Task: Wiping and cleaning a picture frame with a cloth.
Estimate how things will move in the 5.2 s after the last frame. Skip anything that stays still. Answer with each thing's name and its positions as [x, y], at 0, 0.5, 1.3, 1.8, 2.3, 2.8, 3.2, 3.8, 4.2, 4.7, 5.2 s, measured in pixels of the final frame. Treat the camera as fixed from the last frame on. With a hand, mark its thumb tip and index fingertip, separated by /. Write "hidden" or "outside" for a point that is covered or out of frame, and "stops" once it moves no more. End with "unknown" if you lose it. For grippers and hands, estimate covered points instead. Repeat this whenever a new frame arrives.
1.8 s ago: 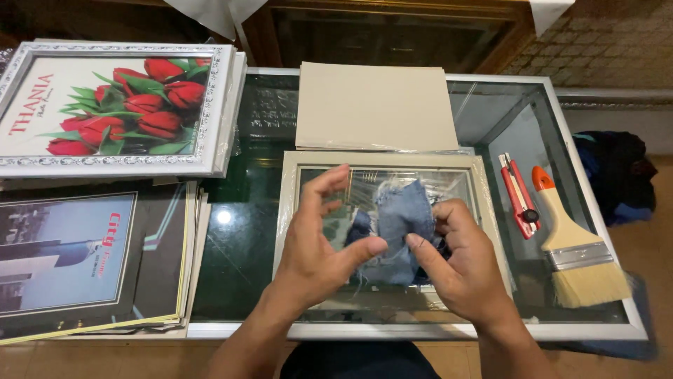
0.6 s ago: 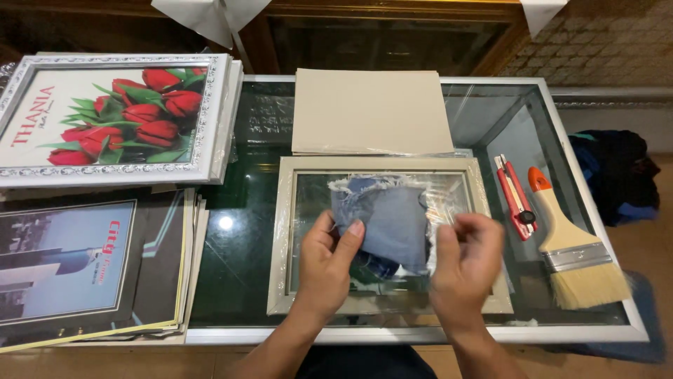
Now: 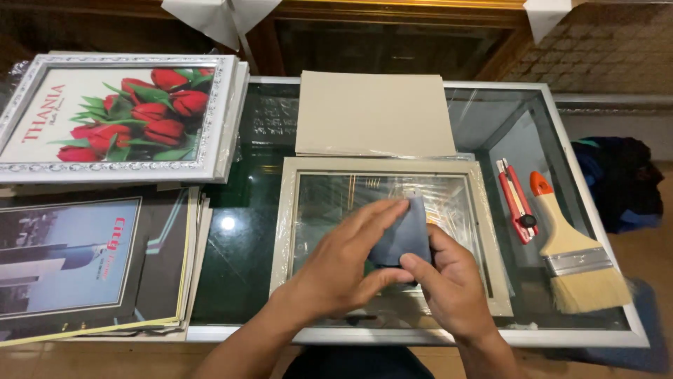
blue denim cloth: [402, 234] [401, 242] [453, 195] [349, 185] [304, 274] [424, 223] [422, 228] [306, 192] [452, 188] [447, 273] [308, 232]
left hand: [409, 271]/[406, 203] [412, 277]/[379, 226] [338, 230]/[329, 188] [287, 231]/[278, 203] [282, 228]/[274, 198] [285, 253]/[279, 220] [282, 250]/[276, 217] [289, 257]/[274, 222] stops
right hand: [407, 252]/[399, 224] [414, 248]/[407, 217] [453, 192]/[457, 183] [344, 189]/[349, 179] [314, 283]/[304, 273] [414, 226]/[416, 217] [416, 227]/[410, 215] [306, 209]/[311, 202] [451, 185]/[449, 182] [451, 275]/[444, 262] [307, 238]/[310, 235]

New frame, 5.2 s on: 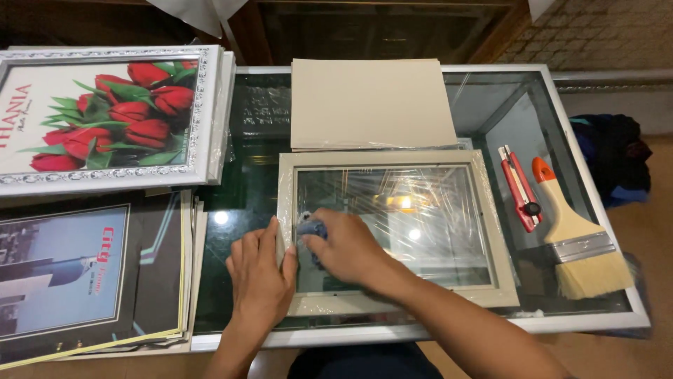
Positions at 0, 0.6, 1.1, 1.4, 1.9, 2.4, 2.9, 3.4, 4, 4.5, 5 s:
blue denim cloth: [311, 228] [330, 175] [314, 287] [349, 261] [358, 255] [348, 247] [302, 160] [322, 164] [416, 159] [461, 157] [483, 240]
left hand: [291, 250]/[274, 220] [291, 249]/[275, 216] [288, 245]/[271, 215] [318, 268]/[316, 247] [352, 265]/[347, 246] [328, 238]/[333, 249] [304, 165]/[289, 168] [325, 185]/[313, 185] [425, 187]/[415, 184] [460, 180]/[451, 174] [466, 249]/[465, 247]
right hand: [311, 236]/[314, 232] [334, 185]/[338, 183] [326, 289]/[317, 281] [353, 276]/[345, 240] [375, 264]/[360, 256] [363, 251]/[370, 265] [472, 169]/[483, 159] [471, 168]/[476, 157] [471, 167]/[476, 156] [469, 170]/[472, 151] [470, 165]/[473, 159]

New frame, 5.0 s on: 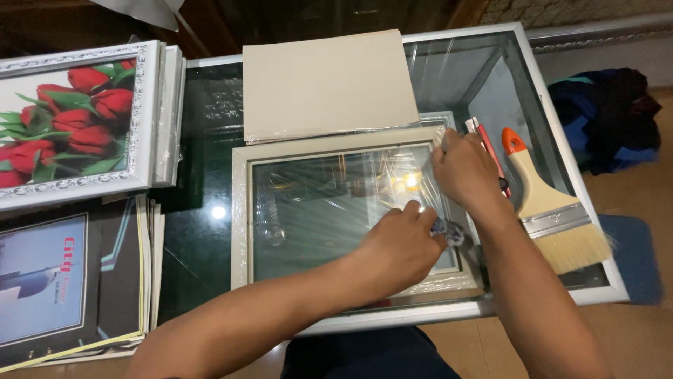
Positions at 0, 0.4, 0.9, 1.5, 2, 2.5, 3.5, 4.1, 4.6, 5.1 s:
blue denim cloth: [447, 232] [371, 261] [284, 230] [413, 211] [260, 225] [366, 168] [435, 178] [310, 201] [290, 234] [304, 217]
left hand: [428, 242]/[430, 239] [354, 256]/[365, 272] [275, 253]/[268, 213] [255, 249]/[233, 216] [247, 248]/[236, 226] [245, 249]/[233, 220] [294, 317]/[228, 241] [302, 313]/[233, 244] stops
right hand: [438, 152]/[445, 144] [440, 154]/[447, 152] [378, 213]/[383, 158] [412, 224]/[417, 197] [266, 240]/[279, 222] [361, 177]/[373, 167] [423, 183]/[439, 162] [315, 213]/[322, 197] [293, 254]/[298, 226] [319, 237]/[302, 208]

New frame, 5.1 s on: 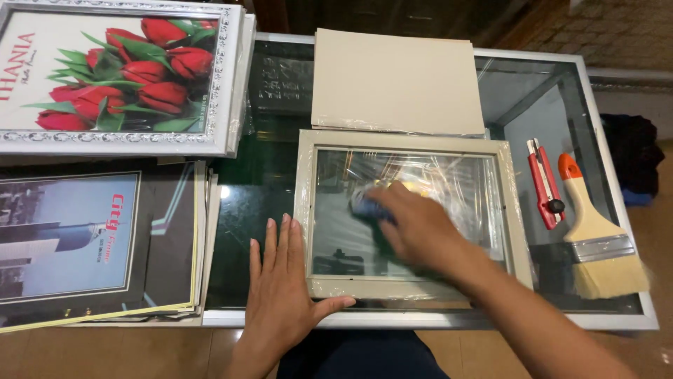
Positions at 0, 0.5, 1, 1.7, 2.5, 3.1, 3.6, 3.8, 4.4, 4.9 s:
blue denim cloth: [368, 204] [403, 222] [471, 184] [380, 259] [389, 223] [451, 192] [478, 169] [398, 164] [331, 253] [370, 278]
left hand: [354, 300]/[294, 222] [352, 300]/[292, 223] [349, 297]/[292, 221] [351, 298]/[293, 222] [353, 300]/[290, 221] [352, 298]/[292, 221] [351, 299]/[291, 221] [353, 301]/[294, 223] [347, 302]/[292, 223] [348, 285]/[368, 218]
right hand: [382, 226]/[367, 195] [420, 244]/[406, 215] [480, 200]/[466, 173] [401, 255]/[372, 241] [386, 235]/[396, 213] [442, 199]/[450, 187] [463, 173]/[475, 167] [397, 169]/[403, 163] [338, 269]/[323, 245] [393, 284]/[373, 260]

